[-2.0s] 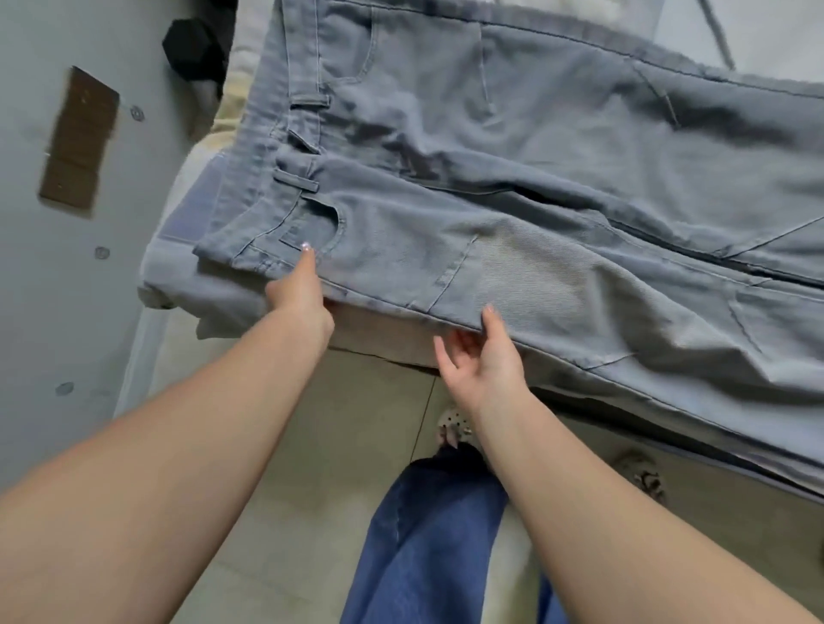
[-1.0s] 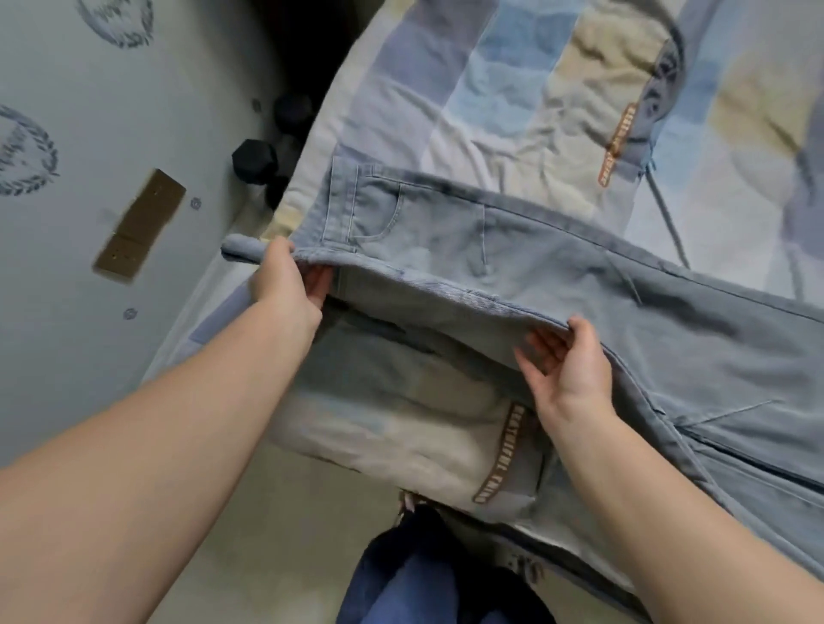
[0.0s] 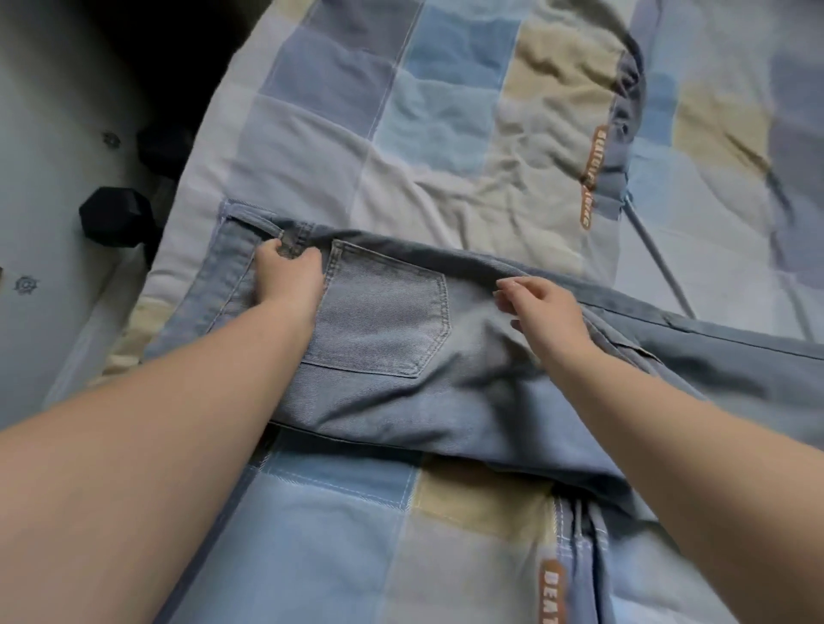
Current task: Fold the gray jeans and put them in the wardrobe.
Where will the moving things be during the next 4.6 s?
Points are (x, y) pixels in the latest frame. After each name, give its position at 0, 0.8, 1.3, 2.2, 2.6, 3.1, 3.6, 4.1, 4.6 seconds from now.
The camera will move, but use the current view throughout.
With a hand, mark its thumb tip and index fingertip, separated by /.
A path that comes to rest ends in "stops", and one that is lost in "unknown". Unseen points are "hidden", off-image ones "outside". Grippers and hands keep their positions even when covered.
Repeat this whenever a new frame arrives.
gray jeans: (515, 380) (688, 428) (823, 492) outside outside outside (748, 431) (660, 402) (638, 409)
left hand: (307, 253)/(283, 237) (763, 566)/(803, 567) outside outside outside outside (812, 559)/(814, 549) (668, 519)/(671, 491) (628, 521)/(622, 507)
right hand: (501, 282)/(490, 289) outside outside outside outside outside outside (748, 540)/(750, 547) (665, 492)/(663, 525)

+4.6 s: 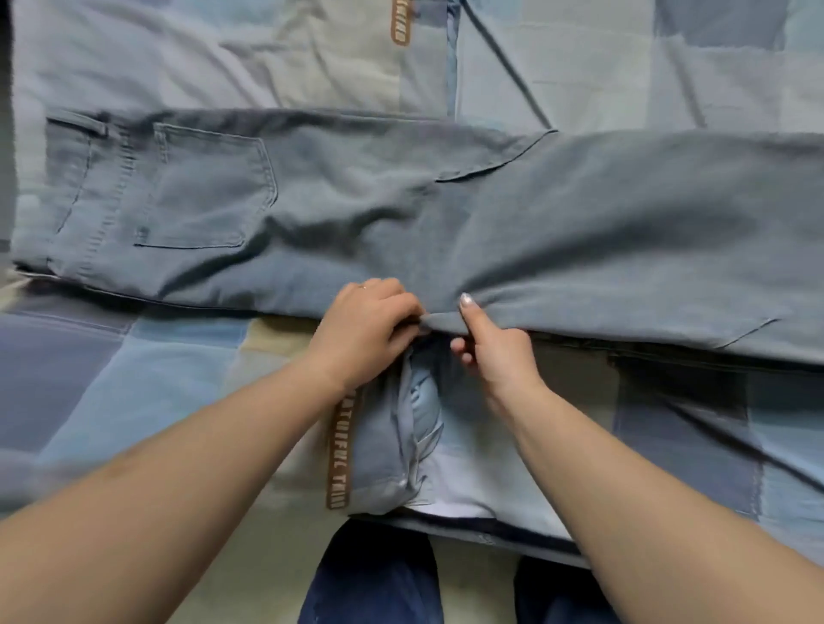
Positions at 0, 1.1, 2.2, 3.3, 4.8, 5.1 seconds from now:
gray jeans: (463, 232) (391, 230) (475, 228) outside (744, 260) (715, 255)
left hand: (417, 326)/(416, 317) (138, 257)/(134, 262) (346, 216)/(363, 110) outside (513, 313)/(483, 314) (530, 242)/(517, 248)
right hand: (458, 297)/(451, 325) (369, 125)/(383, 88) outside outside (691, 318)/(689, 291) (730, 229)/(759, 192)

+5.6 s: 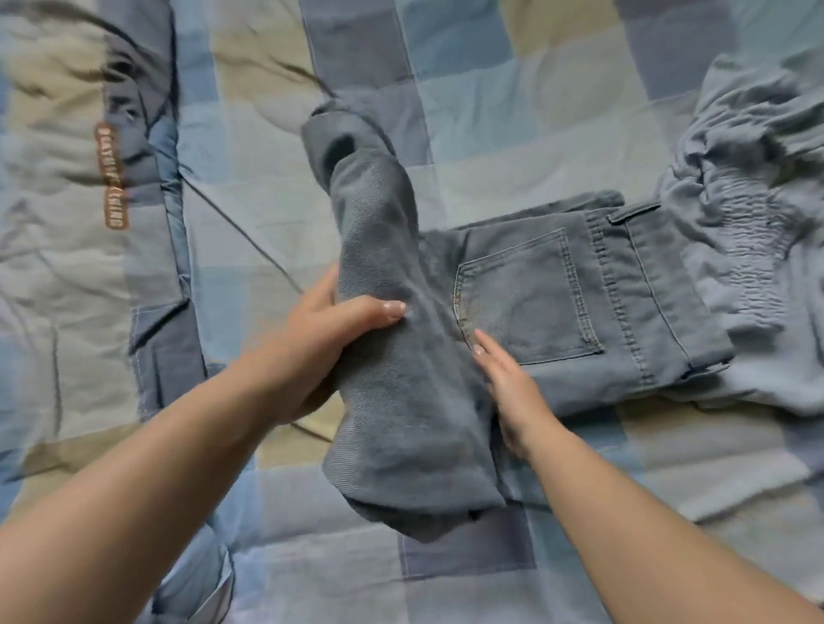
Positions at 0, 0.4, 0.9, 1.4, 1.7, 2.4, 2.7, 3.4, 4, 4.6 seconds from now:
gray jeans: (463, 322) (640, 311) (609, 305) (624, 299) (624, 300) (543, 350) (512, 379) (618, 574) hidden hidden
left hand: (402, 327)/(412, 281) (754, 215)/(713, 160) (600, 210)/(602, 200) (679, 121)/(645, 134) (597, 177)/(564, 157) (446, 362)/(443, 360) (426, 378)/(425, 370) (470, 492)/(459, 463) unknown

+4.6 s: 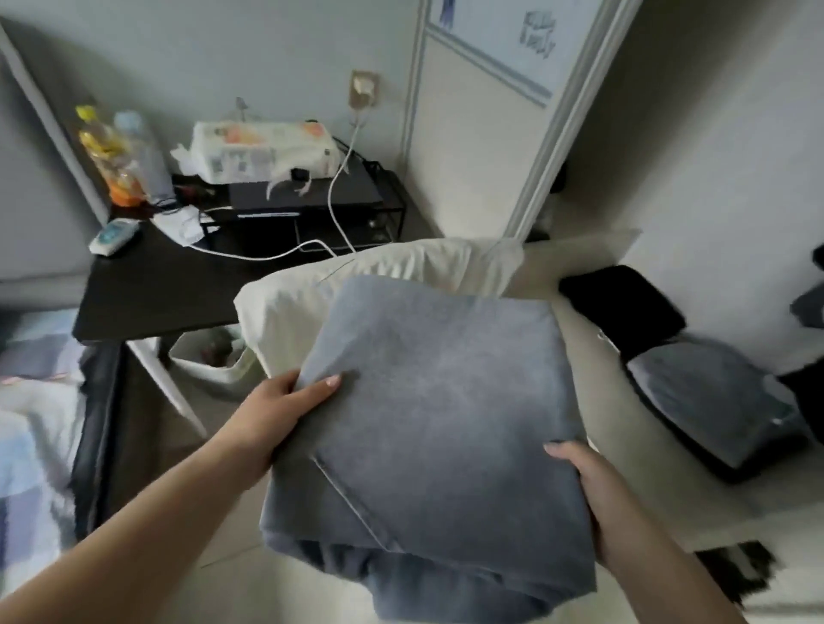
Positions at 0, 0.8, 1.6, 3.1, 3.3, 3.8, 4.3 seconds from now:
gray jeans: (438, 437) (597, 358) (634, 313) (629, 315) (634, 311) (631, 304) (630, 302)
left hand: (339, 380)/(341, 379) (564, 298)/(553, 304) (610, 268)/(599, 272) (641, 295)/(641, 281) (636, 298)/(634, 284) (613, 298)/(604, 292) (610, 300)/(606, 290)
right hand: (533, 454)/(510, 446) (665, 397)/(644, 396) (681, 337)/(670, 335) (657, 314)/(681, 315) (650, 307)/(676, 311) (625, 320)/(642, 324) (629, 319)/(647, 322)

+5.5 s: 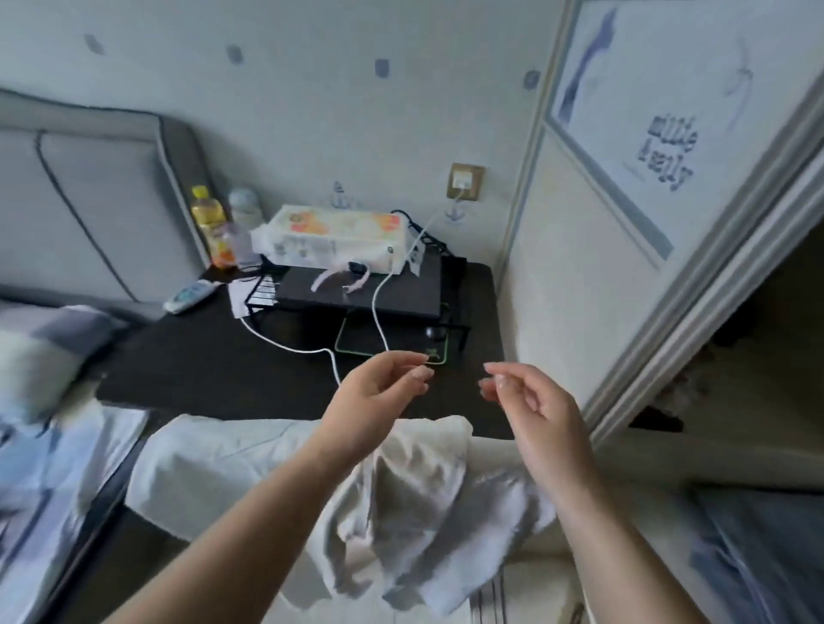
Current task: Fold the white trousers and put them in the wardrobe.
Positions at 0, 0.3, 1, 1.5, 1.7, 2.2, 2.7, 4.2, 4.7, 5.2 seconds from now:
white trousers: (386, 502) (386, 502) (370, 504) (228, 485) (155, 515) outside outside hidden hidden hidden
left hand: (422, 371)/(430, 361) (256, 420)/(262, 408) (284, 441)/(283, 409) outside outside unknown
right hand: (497, 378)/(483, 369) (357, 421)/(346, 409) (294, 425)/(289, 423) (54, 414)/(35, 415) outside outside unknown

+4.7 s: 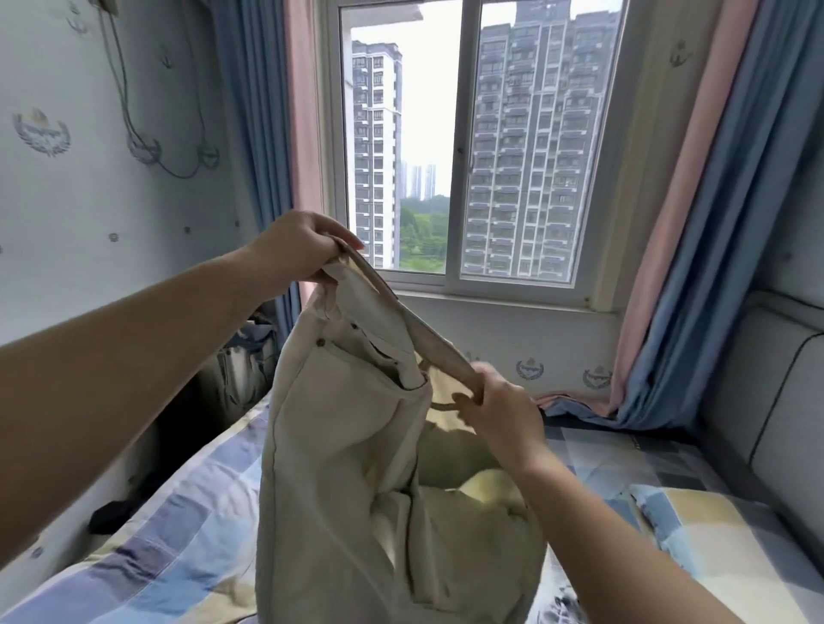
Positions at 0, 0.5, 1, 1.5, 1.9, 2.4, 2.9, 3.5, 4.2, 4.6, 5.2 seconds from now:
white trousers: (386, 489) (286, 509) (228, 511) (276, 445) (366, 425) (471, 270) (294, 518) (128, 554) (138, 602) (143, 594) (139, 587)
left hand: (326, 250)/(362, 250) (228, 246)/(258, 237) (115, 230)/(156, 216) (52, 262)/(73, 261) (151, 268)/(195, 260) (237, 149)/(252, 120) (96, 529)/(103, 498) outside (69, 585)/(43, 615) (76, 586)/(84, 573) (63, 574)/(85, 554)
right hand: (458, 390)/(463, 366) (392, 466)/(415, 426) (372, 452)/(369, 453) (455, 278)/(434, 263) (528, 236)/(516, 217) outside (324, 317)/(314, 322) (169, 433)/(162, 436) (116, 566)/(136, 552) (116, 580)/(132, 560) (159, 531)/(167, 524)

